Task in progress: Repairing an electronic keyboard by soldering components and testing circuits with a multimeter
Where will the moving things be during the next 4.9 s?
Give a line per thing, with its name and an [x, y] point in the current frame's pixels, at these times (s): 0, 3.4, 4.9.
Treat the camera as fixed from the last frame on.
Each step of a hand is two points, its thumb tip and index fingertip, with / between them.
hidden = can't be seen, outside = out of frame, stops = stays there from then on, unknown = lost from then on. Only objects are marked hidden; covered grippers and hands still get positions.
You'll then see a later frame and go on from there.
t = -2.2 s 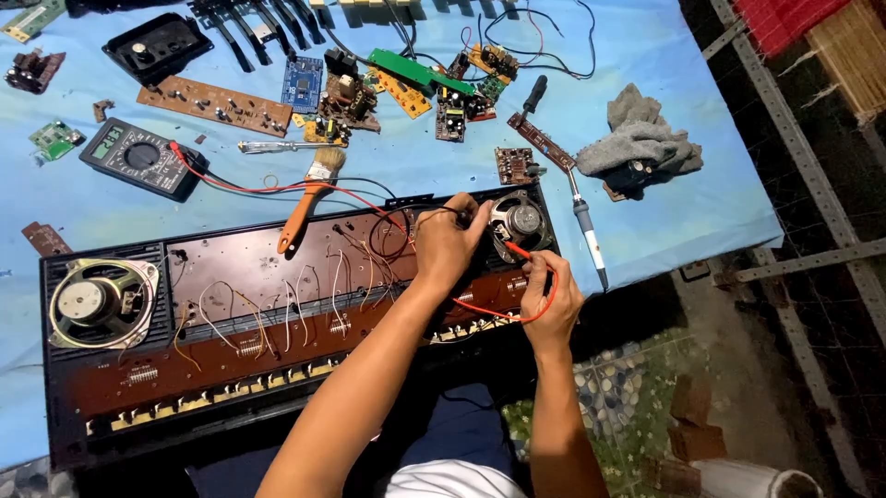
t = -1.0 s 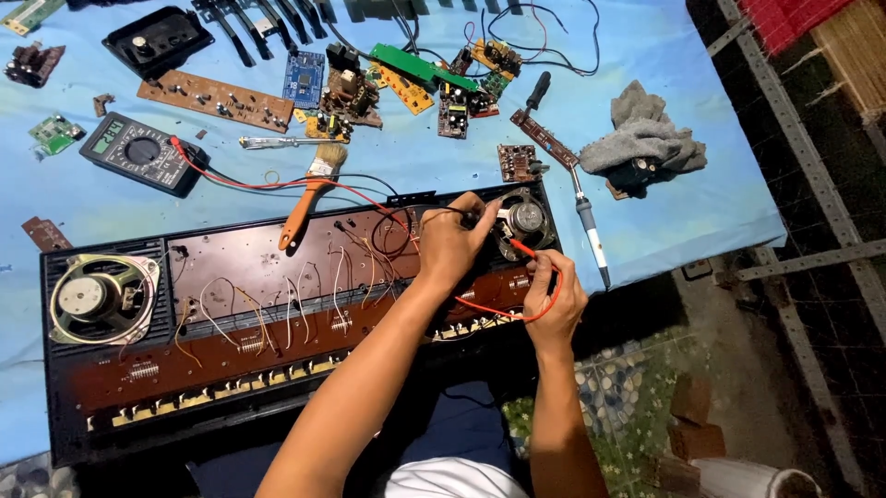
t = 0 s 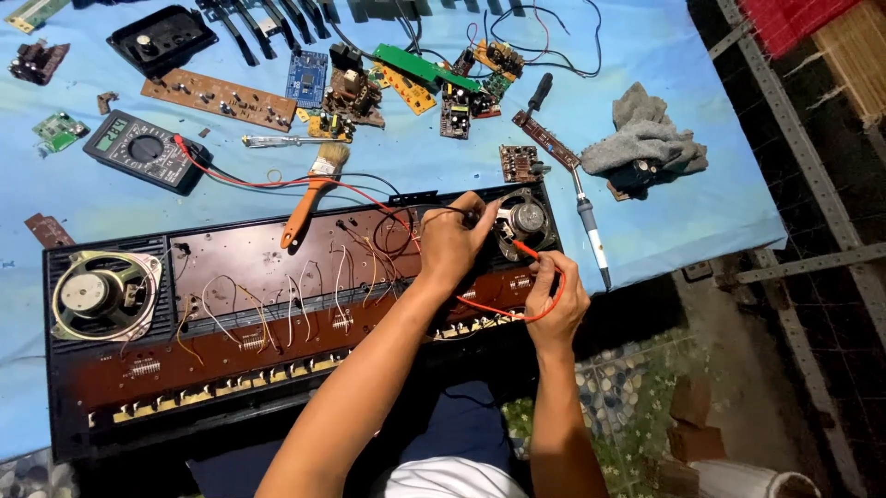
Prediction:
red multimeter probe: [527, 249] hidden outside
left hand: [497, 206]/[481, 222] outside outside
right hand: [547, 257]/[539, 254] [101, 151]/[108, 124] [113, 148]/[128, 130]

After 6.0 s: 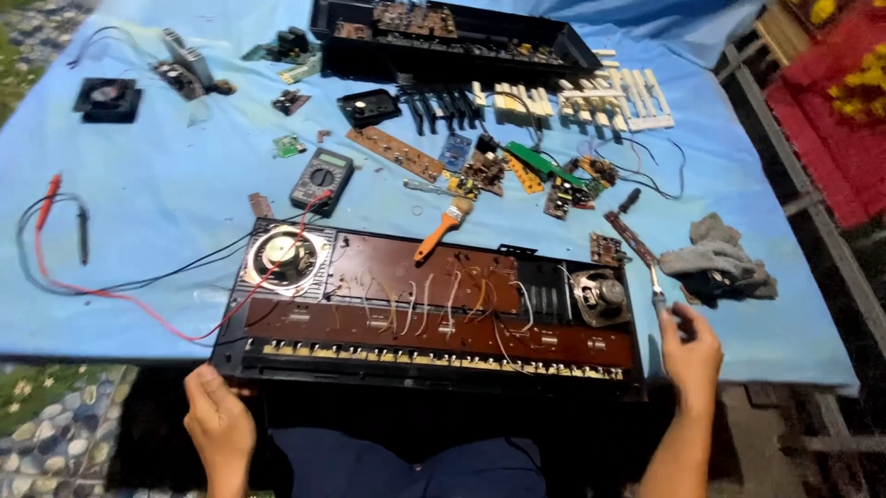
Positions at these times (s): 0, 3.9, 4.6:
keyboard body with circuit boards and speakers: [433, 310] [400, 315] [400, 315]
black plastic keyboard bottom case: [457, 41] [469, 35] [459, 83]
left hand: [209, 374]/[217, 371] [299, 435]/[261, 424] [273, 427]/[244, 419]
right hand: [666, 317]/[677, 308] outside [487, 60]/[496, 40]

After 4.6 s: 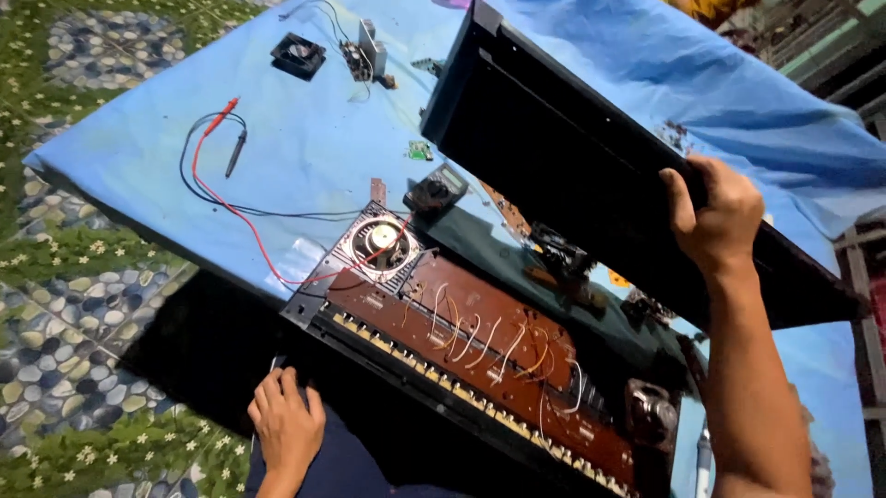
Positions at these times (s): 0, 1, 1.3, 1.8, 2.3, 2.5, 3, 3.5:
black plastic keyboard bottom case: [609, 173] [657, 212] [591, 253] [550, 256] stops
left hand: [310, 392]/[291, 371] [311, 391]/[295, 372] [311, 387]/[299, 373] [292, 376]/[290, 363] [290, 305]/[287, 296] [298, 301]/[290, 297] [282, 328]/[293, 308] [274, 347]/[280, 331]
right hand: [672, 173]/[690, 161] [693, 252]/[710, 245] [599, 284]/[611, 286] [554, 335]/[571, 308] [695, 481]/[702, 483] [690, 478]/[697, 477] [672, 463]/[688, 461] [676, 462]/[680, 467]

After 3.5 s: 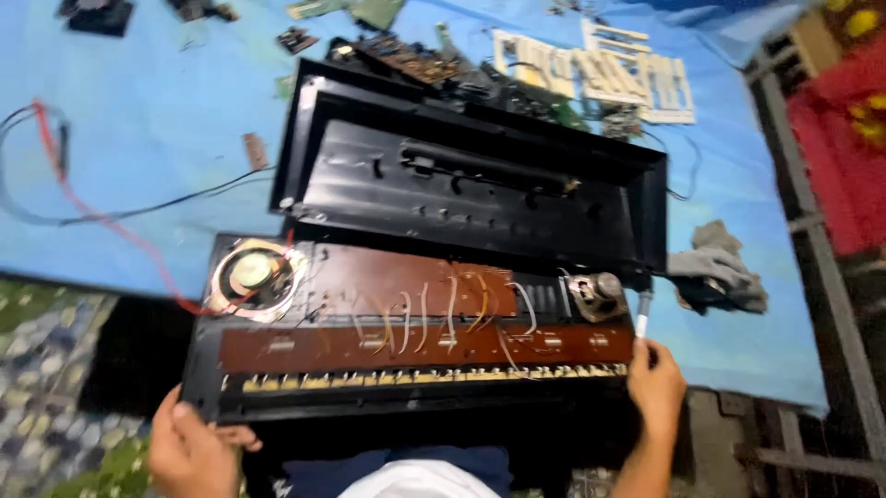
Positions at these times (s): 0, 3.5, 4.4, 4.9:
keyboard body with circuit boards and speakers: [422, 329] [450, 351] [494, 34] [482, 31]
left hand: [182, 411]/[188, 387] [183, 355]/[187, 344] outside outside
right hand: [640, 347]/[645, 347] [758, 407]/[748, 409] [672, 112]/[676, 127] [669, 85]/[671, 108]

